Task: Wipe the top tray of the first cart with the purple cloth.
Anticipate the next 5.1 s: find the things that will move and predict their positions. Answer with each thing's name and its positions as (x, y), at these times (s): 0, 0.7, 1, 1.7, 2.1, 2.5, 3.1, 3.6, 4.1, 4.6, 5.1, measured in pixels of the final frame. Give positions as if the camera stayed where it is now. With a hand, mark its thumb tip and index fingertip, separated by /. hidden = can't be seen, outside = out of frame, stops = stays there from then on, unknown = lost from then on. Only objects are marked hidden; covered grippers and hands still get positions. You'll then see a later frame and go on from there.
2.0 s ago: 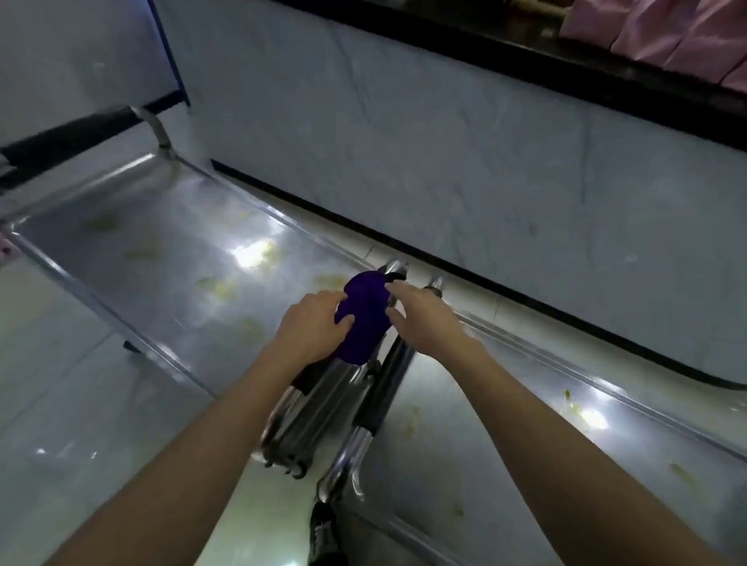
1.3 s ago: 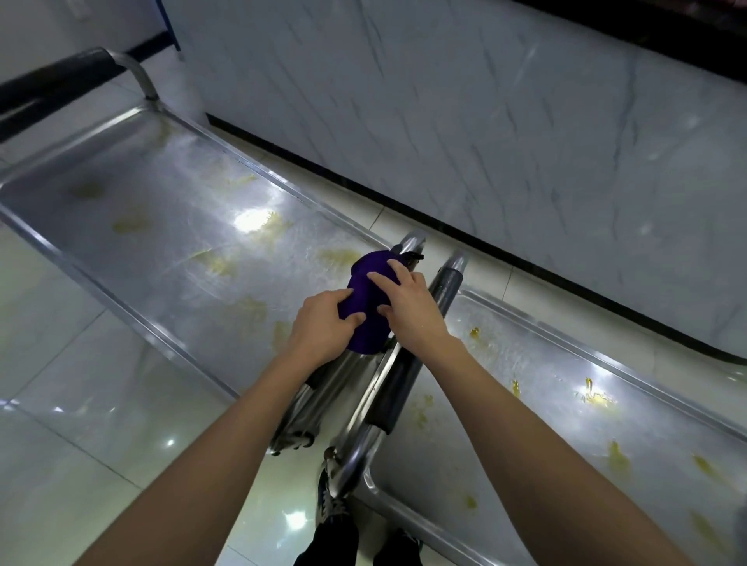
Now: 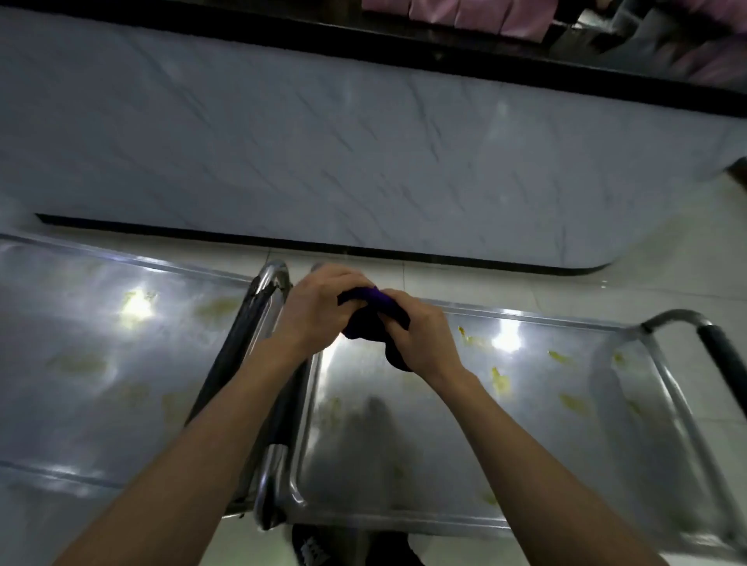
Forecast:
purple cloth: (376, 317) (408, 302) (384, 326) (378, 339) (353, 317) (369, 327) (456, 338) (510, 338) (468, 347) (380, 343) (373, 346)
left hand: (359, 299)/(369, 283) (373, 341)/(372, 321) (362, 355)/(358, 338) (351, 367)/(345, 351) (354, 370)/(347, 349) (360, 376)/(343, 347) (427, 349)/(424, 338) (440, 356)/(435, 346) (411, 358)/(407, 344) (348, 383)/(343, 365) (345, 387)/(340, 369)
right hand: (386, 314)/(379, 293) (416, 311)/(424, 299) (374, 329)/(386, 318) (369, 347)/(365, 327) (342, 321)/(339, 303) (359, 329)/(357, 310) (447, 337)/(446, 319) (501, 336)/(502, 320) (457, 347)/(457, 327) (368, 348)/(368, 327) (362, 350)/(359, 330)

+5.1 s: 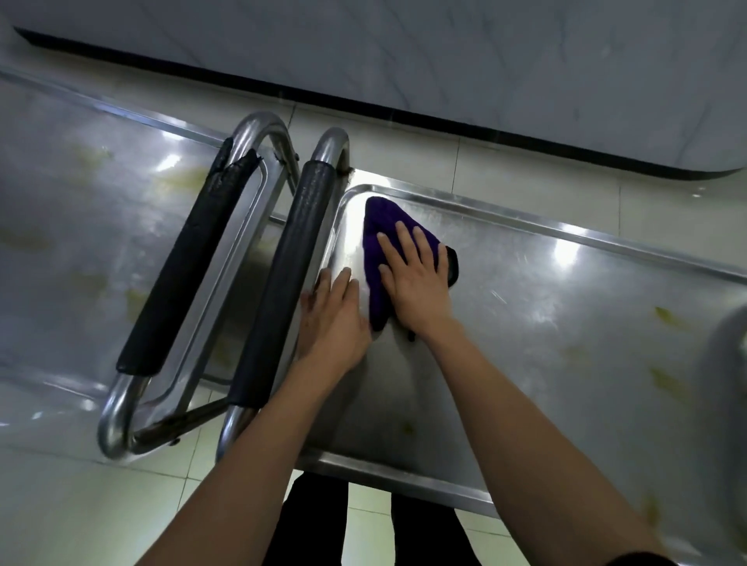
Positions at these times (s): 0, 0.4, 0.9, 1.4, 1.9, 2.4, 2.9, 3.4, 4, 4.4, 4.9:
purple cloth: (402, 261) (519, 301) (631, 346) (586, 349) (468, 322) (343, 298) (444, 320) (609, 373) (549, 384) (435, 367) (337, 354)
left hand: (356, 314)/(353, 287) (473, 315)/(468, 289) (524, 347)/(516, 323) (488, 351)/(483, 325) (384, 361)/(378, 342) (322, 364)/(305, 321) (389, 357)/(383, 326) (498, 372)/(478, 356) (470, 399)/(458, 371) (362, 440)/(354, 417) (319, 452)/(314, 426)
right hand: (386, 265)/(386, 235) (506, 304)/(508, 272) (618, 345)/(621, 315) (570, 363)/(575, 324) (452, 334)/(454, 298) (329, 320)/(321, 287) (433, 332)/(429, 297) (596, 382)/(596, 347) (532, 399)/(531, 362) (420, 386)/(415, 352) (323, 377)/(314, 344)

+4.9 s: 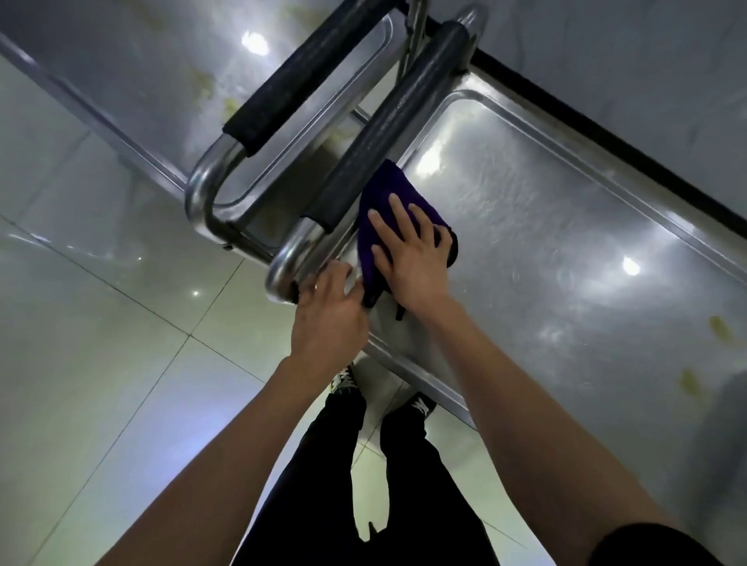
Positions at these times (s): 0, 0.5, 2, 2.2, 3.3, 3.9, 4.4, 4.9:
purple cloth: (399, 231) (479, 300) (428, 322) (376, 293) (544, 402) (600, 425) (642, 337) (684, 283)
left hand: (354, 306)/(356, 286) (425, 319)/(422, 301) (349, 342)/(345, 327) (323, 336)/(323, 332) (502, 389)/(496, 374) (565, 404)/(557, 389) (604, 330)/(589, 326) (607, 300)/(612, 282)
right hand: (380, 246)/(381, 215) (461, 313)/(465, 280) (407, 345)/(410, 303) (358, 318)/(358, 277) (529, 424)/(526, 383) (582, 435)/(595, 398) (623, 339)/(638, 311) (671, 277)/(683, 253)

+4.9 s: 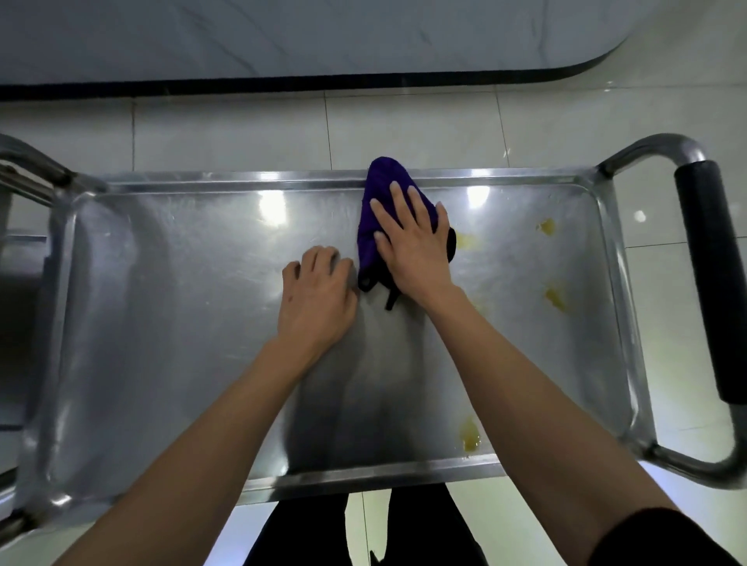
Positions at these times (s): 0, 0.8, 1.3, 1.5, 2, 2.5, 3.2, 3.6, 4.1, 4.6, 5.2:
purple cloth: (399, 226) (571, 219) (544, 239) (494, 252) (450, 270) (588, 287) (539, 310) (441, 339) (502, 365) (607, 392) (476, 428)
left hand: (346, 289)/(343, 268) (435, 255)/(426, 231) (432, 261)/(435, 222) (409, 278)/(403, 244) (395, 300)/(394, 266) (457, 317)/(443, 298) (431, 329)/(425, 288) (389, 388)/(388, 344) (415, 397)/(411, 356) (444, 409)/(448, 383) (404, 441)/(415, 401)
right hand: (383, 231)/(382, 200) (561, 219)/(563, 192) (525, 246)/(527, 219) (477, 262)/(479, 231) (437, 282)/(437, 248) (580, 293)/(581, 263) (521, 320)/(524, 287) (421, 353)/(425, 317) (488, 378)/(491, 341) (594, 402)/(599, 367) (457, 446)/(461, 407)

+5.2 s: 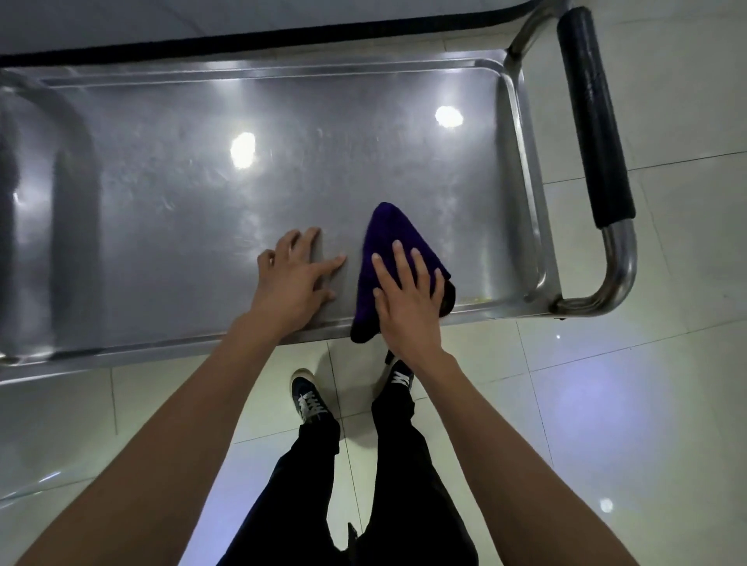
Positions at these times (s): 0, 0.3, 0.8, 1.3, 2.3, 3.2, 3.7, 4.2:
purple cloth: (398, 273) (381, 284) (469, 281) (528, 255) (429, 290) (481, 269) (484, 222) (475, 96)
left hand: (332, 291)/(340, 255) (332, 293)/(332, 252) (367, 306)/(383, 266) (412, 283)/(433, 254) (339, 293)/(354, 265) (432, 196)/(429, 171) (433, 186)/(417, 147) (433, 179)/(419, 139)
right hand: (382, 291)/(383, 256) (363, 303)/(366, 268) (456, 295)/(456, 261) (519, 271)/(516, 238) (417, 307)/(430, 275) (459, 277)/(476, 245) (465, 219)/(489, 197) (457, 85)/(475, 71)

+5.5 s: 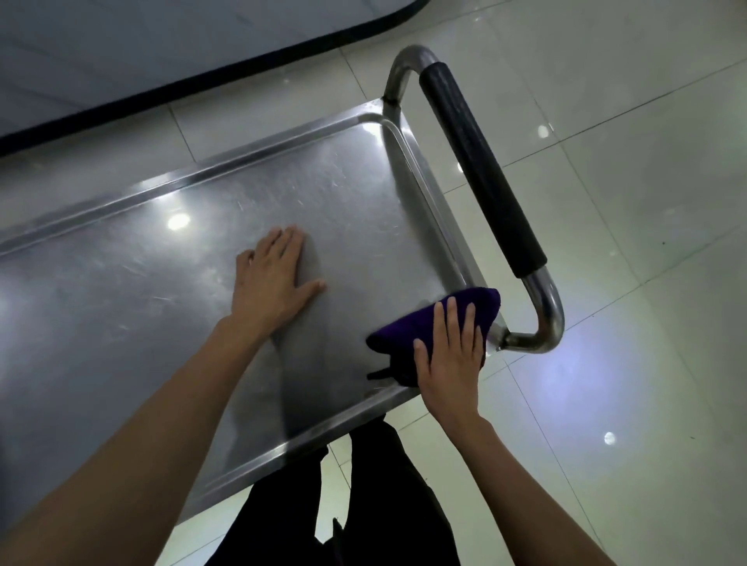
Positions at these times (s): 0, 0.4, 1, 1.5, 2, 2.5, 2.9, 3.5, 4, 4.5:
purple cloth: (439, 334) (391, 279) (302, 144) (342, 213) (383, 356) (375, 349) (313, 252) (258, 175) (312, 363) (315, 395)
left hand: (325, 279)/(297, 229) (303, 277)/(259, 223) (294, 279)/(249, 233) (279, 281)/(249, 241) (298, 329)/(275, 279) (272, 311)/(246, 272) (266, 313)/(216, 266) (230, 334)/(202, 273) (227, 346)/(191, 291) (219, 349)/(194, 294)
right hand: (425, 338)/(443, 309) (376, 283)/(391, 256) (277, 144)/(293, 118) (329, 219)/(332, 187) (376, 369)/(379, 332) (362, 355)/(370, 322) (297, 255)/(305, 227) (244, 181)/(250, 148) (300, 371)/(310, 338) (298, 398)/(315, 363)

